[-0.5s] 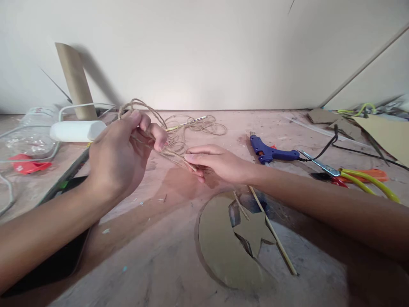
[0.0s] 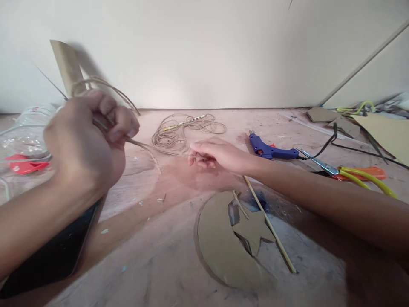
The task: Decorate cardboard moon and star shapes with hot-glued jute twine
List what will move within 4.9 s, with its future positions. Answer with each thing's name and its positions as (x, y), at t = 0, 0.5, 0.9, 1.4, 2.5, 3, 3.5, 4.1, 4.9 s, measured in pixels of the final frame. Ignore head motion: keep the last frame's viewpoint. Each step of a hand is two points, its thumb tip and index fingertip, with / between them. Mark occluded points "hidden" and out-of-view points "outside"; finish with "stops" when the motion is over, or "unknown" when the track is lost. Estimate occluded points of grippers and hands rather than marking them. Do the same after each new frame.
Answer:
jute twine: (150, 147) (163, 150) (157, 159) (159, 160) (155, 161) (164, 157) (167, 155) (166, 157) (181, 144)
left hand: (111, 105)/(95, 116) (130, 109)/(113, 131) (133, 110)/(120, 139) (134, 103)/(122, 133) (118, 104)/(111, 127) (115, 102)/(116, 127) (122, 108)/(118, 129) (123, 107)/(122, 127) (126, 102)/(132, 108)
right hand: (185, 145)/(192, 164) (203, 148)/(190, 153) (167, 177)/(173, 189) (166, 178)/(183, 191) (160, 184)/(179, 195) (176, 167)/(195, 179) (184, 164)/(198, 173) (177, 167)/(200, 179) (216, 152)/(230, 156)

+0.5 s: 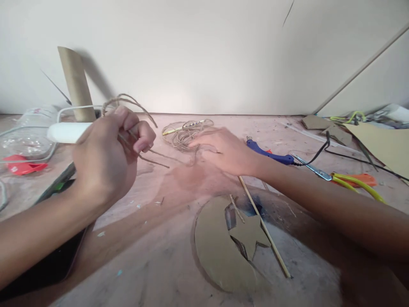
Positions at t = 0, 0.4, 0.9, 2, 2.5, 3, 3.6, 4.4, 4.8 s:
jute twine: (163, 153) (157, 163) (158, 163) (155, 165) (164, 161) (167, 158) (166, 160) (181, 148) (186, 148)
left hand: (132, 115)/(116, 135) (136, 115)/(123, 143) (137, 109)/(125, 137) (122, 110)/(115, 132) (119, 108)/(119, 132) (125, 113)/(122, 134) (127, 112)/(125, 132) (128, 107)/(134, 112) (147, 126)/(141, 134)
right hand: (202, 152)/(189, 157) (166, 181)/(171, 193) (165, 182)/(181, 194) (159, 188)/(178, 198) (175, 171)/(194, 182) (183, 168)/(197, 177) (176, 171)/(198, 183) (215, 157)/(228, 161) (219, 161)/(231, 166)

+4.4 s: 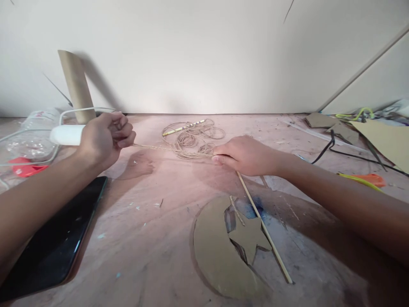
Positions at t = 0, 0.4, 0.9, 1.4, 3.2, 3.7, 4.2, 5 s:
black smartphone: (61, 235) (61, 235) hidden hidden (113, 193) stops
jute twine: (181, 148) (186, 148) (186, 148) (189, 146) (190, 146) (193, 150) stops
left hand: (128, 108)/(134, 114) (147, 127)/(141, 135) unknown
right hand: (215, 158)/(228, 162) (219, 162)/(231, 167) (216, 163)/(229, 167) (215, 157)/(214, 161) (204, 166)/(207, 158) (207, 180)/(212, 185) (209, 174)/(213, 180) (207, 175)/(219, 182)

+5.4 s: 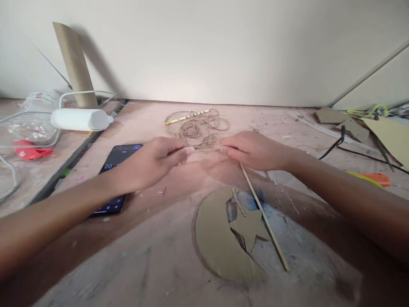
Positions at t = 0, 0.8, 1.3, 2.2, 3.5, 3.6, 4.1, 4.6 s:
black smartphone: (115, 177) (91, 192) (67, 207) stops
jute twine: (201, 141) (198, 136) (198, 134) (202, 146) (199, 148) (202, 146) stops
right hand: (221, 149)/(237, 156) (230, 149)/(237, 144) (219, 153)/(233, 161) (220, 167)/(238, 173) (225, 168)/(236, 171) (224, 169)/(235, 173) (219, 170)/(237, 173) (225, 167)/(247, 169)

